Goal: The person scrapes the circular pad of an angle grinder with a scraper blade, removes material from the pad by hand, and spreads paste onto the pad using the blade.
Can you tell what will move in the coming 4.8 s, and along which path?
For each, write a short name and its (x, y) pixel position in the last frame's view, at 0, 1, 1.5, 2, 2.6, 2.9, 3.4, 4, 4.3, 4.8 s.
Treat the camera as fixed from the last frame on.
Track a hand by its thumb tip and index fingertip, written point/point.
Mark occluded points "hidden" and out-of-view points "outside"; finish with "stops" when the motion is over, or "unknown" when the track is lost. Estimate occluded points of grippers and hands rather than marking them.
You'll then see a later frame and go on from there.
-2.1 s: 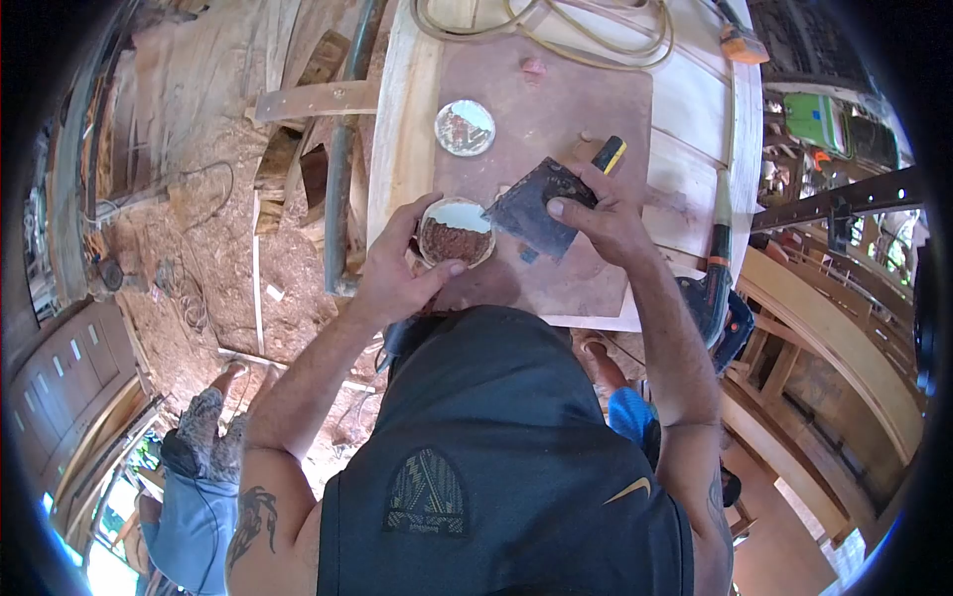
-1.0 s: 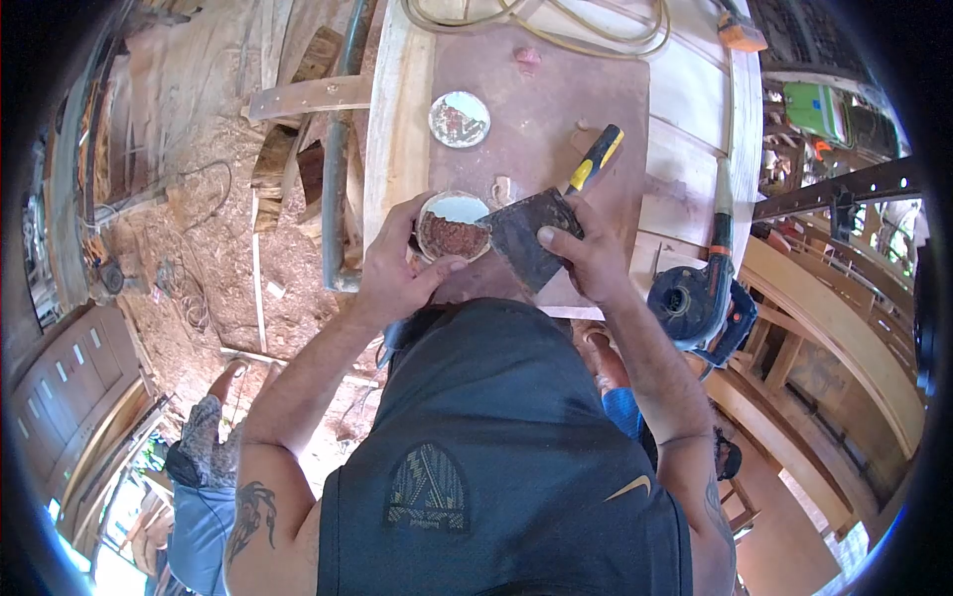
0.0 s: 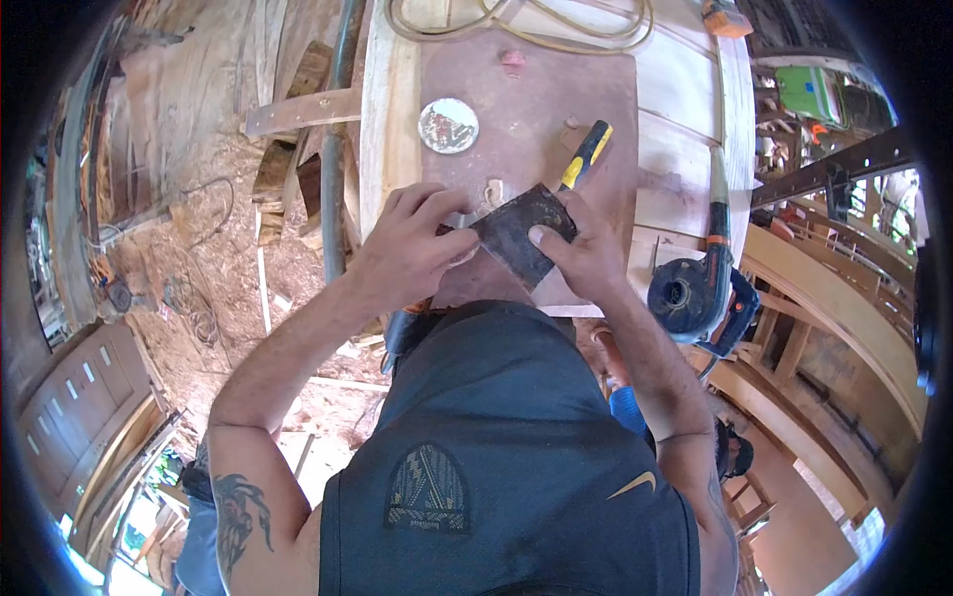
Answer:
dark rectangular scraper blade: (524, 234) (526, 222) (528, 221) (528, 221) (502, 226) (498, 223) (490, 217) (486, 232) (490, 221) (492, 220)
orange angle grinder with round pad: (456, 238) (456, 238) (456, 238) (456, 238) (423, 266) stops
left hand: (455, 253)/(470, 240) (440, 245)/(455, 226) (428, 249)/(437, 239) (390, 230)/(377, 194) (415, 234)/(424, 215) (413, 228)/(423, 208) (409, 225)/(424, 205) (419, 238)/(422, 202) (416, 234)/(420, 219) (405, 255)/(410, 246)
right hand: (534, 232)/(537, 202) (534, 220)/(540, 186) (540, 220)/(548, 184) (538, 218)/(542, 187) (512, 224)/(510, 195) (509, 220)/(508, 192) (495, 215)/(492, 186) (502, 238)/(495, 206) (502, 221)/(498, 190) (503, 218)/(503, 189)

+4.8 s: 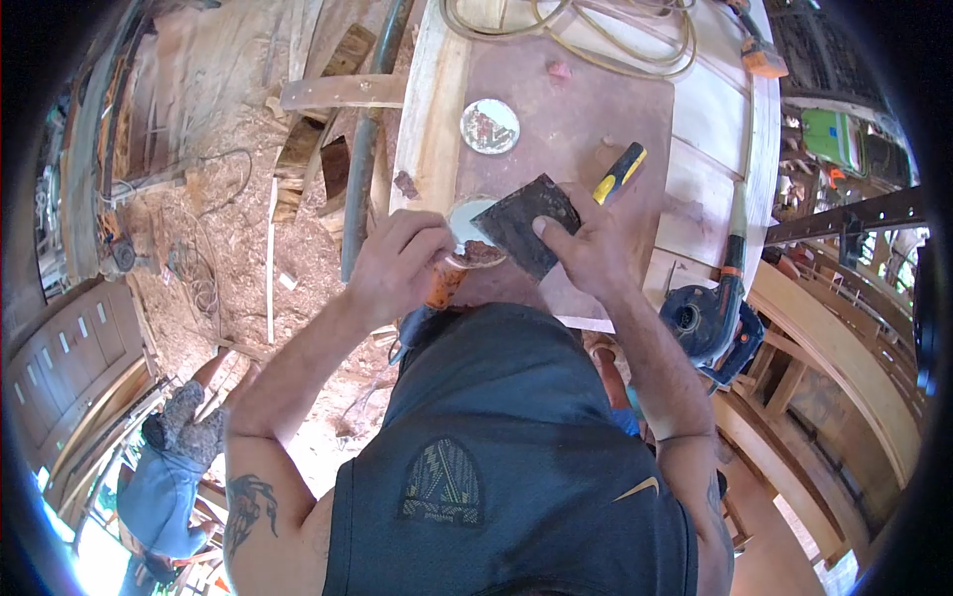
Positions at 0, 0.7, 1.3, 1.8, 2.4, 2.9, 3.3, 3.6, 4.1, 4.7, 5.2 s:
dark rectangular scraper blade: (527, 225) (552, 212) (530, 221) (518, 222) (515, 221) (542, 224) (538, 223) (533, 223) (530, 221) (521, 243) (522, 248)
pale green chunk of dried paste: (459, 249) (422, 173) stops
left hand: (440, 248)/(447, 239) (468, 247)/(454, 202) (451, 232)/(453, 207) (450, 229)/(458, 204) (453, 228)/(457, 200) (450, 233)/(463, 196) (446, 221)/(452, 209) (446, 219)/(452, 209) (411, 195)/(411, 174) (450, 225)/(459, 216) (454, 229)/(462, 219)
right hand: (539, 225)/(541, 197) (561, 207)/(564, 182) (539, 220)/(544, 195) (531, 220)/(536, 193) (524, 221)/(525, 194) (552, 217)/(555, 192) (548, 220)/(554, 195) (543, 223)/(548, 195) (539, 224)/(546, 199) (525, 240)/(535, 210) (523, 243)/(532, 219)

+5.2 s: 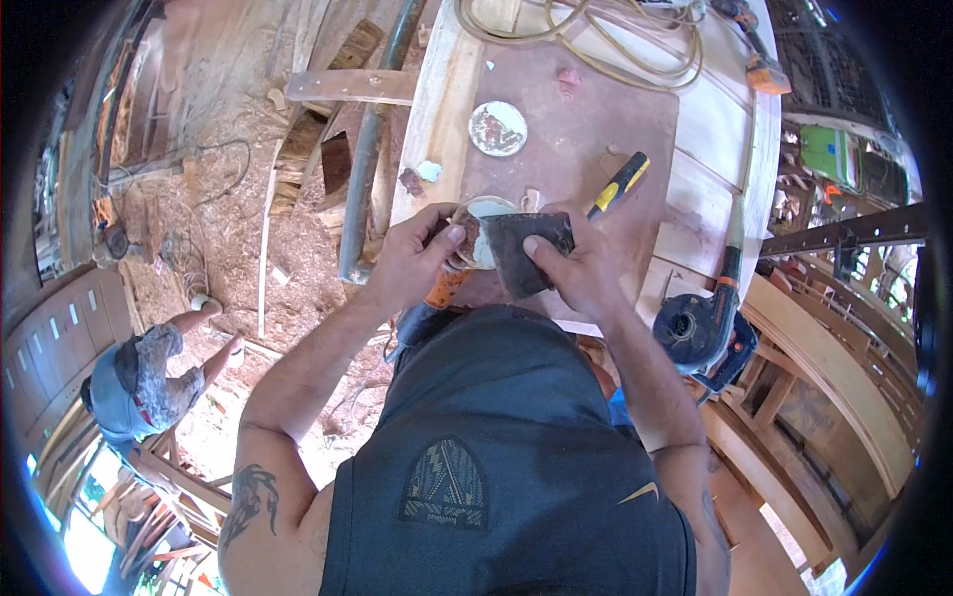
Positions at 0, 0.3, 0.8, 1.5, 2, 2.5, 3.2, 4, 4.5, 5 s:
small pale green flake of dried paste: hidden hidden hidden hidden hidden hidden hidden (410, 174) (422, 123) (422, 123)
left hand: (461, 228)/(468, 219) (461, 228)/(468, 214) (456, 226)/(463, 212) (455, 223)/(462, 211) (455, 226)/(465, 217) (456, 226)/(464, 208) (445, 240)/(484, 227) (415, 191)/(426, 159) (461, 230)/(466, 208) (464, 218)/(474, 202)
right hand: (529, 245)/(539, 222) (525, 240)/(531, 220) (518, 236)/(522, 219) (525, 248)/(530, 232) (517, 248)/(523, 234) (515, 244)/(519, 231) (546, 244)/(549, 229) (547, 243)/(553, 227) (536, 230)/(545, 215) (532, 228)/(540, 222)

